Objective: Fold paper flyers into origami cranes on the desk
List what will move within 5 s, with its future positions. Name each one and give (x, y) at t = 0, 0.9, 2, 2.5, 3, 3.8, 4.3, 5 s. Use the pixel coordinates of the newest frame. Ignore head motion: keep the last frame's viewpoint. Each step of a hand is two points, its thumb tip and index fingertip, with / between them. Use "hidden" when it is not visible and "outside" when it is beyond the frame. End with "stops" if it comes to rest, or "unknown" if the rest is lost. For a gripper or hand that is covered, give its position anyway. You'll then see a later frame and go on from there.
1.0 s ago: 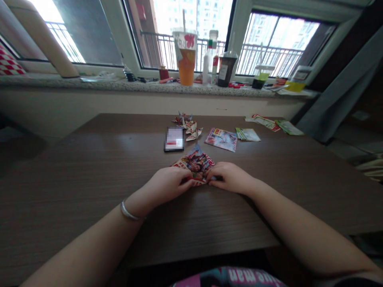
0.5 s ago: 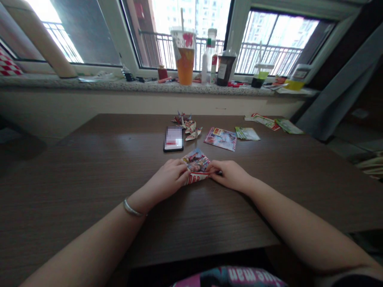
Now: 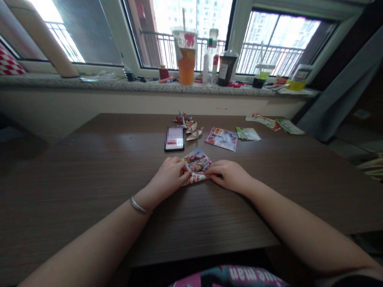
left hand: (191, 172)/(186, 175) (189, 171)/(185, 174) (191, 176)/(194, 174) (191, 178)/(197, 172) (192, 178)/(193, 173) (194, 178)/(196, 167) (198, 182)/(201, 169) (198, 183)/(204, 170)

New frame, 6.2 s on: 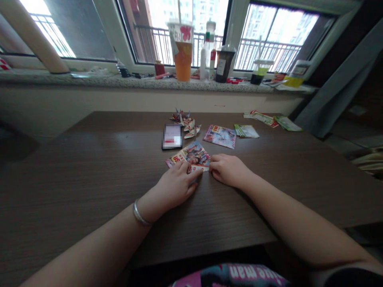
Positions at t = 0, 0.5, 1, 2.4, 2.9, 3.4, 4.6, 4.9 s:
left hand: (196, 182)/(203, 171) (196, 183)/(203, 171) (198, 183)/(203, 170) (189, 177)/(196, 173) (188, 178)/(196, 173) (182, 177)/(187, 178) (187, 183)/(193, 169) (189, 184)/(193, 174)
right hand: (212, 171)/(209, 171) (221, 167)/(220, 171) (221, 163)/(218, 166) (209, 173)/(208, 173) (210, 173)/(208, 172) (211, 173)/(208, 172) (209, 175)/(206, 173) (211, 170)/(202, 166)

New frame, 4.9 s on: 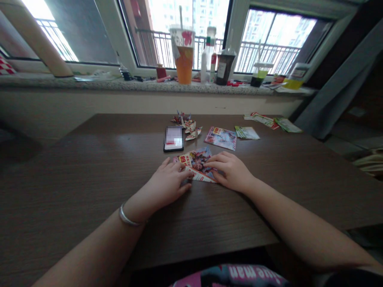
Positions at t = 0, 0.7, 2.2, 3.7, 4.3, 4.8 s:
colorful partly folded paper flyer: (198, 165) (198, 175) (203, 169) (211, 170) stops
left hand: (191, 185)/(194, 175) (190, 176)/(192, 172) (193, 185)/(197, 177) (194, 183)/(201, 170) (195, 186)/(199, 176) (194, 191)/(203, 180)
right hand: (212, 171)/(203, 167) (211, 175)/(205, 171) (213, 180)/(213, 181) (215, 168)/(219, 172) (215, 168)/(220, 170) (216, 177)/(216, 177)

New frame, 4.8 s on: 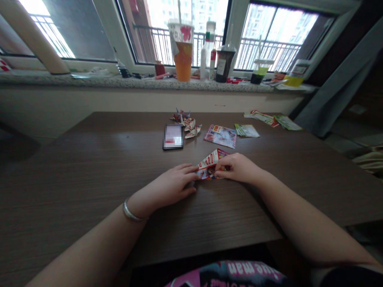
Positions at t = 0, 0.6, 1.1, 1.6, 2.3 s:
left hand: (194, 190)/(203, 178) (202, 196)/(204, 168) (203, 195)/(207, 169) (202, 195)/(207, 170) (201, 191)/(208, 173)
right hand: (216, 175)/(216, 175) (215, 162)/(216, 163) (214, 161)/(216, 162) (215, 161)/(218, 162) (210, 168)/(213, 166)

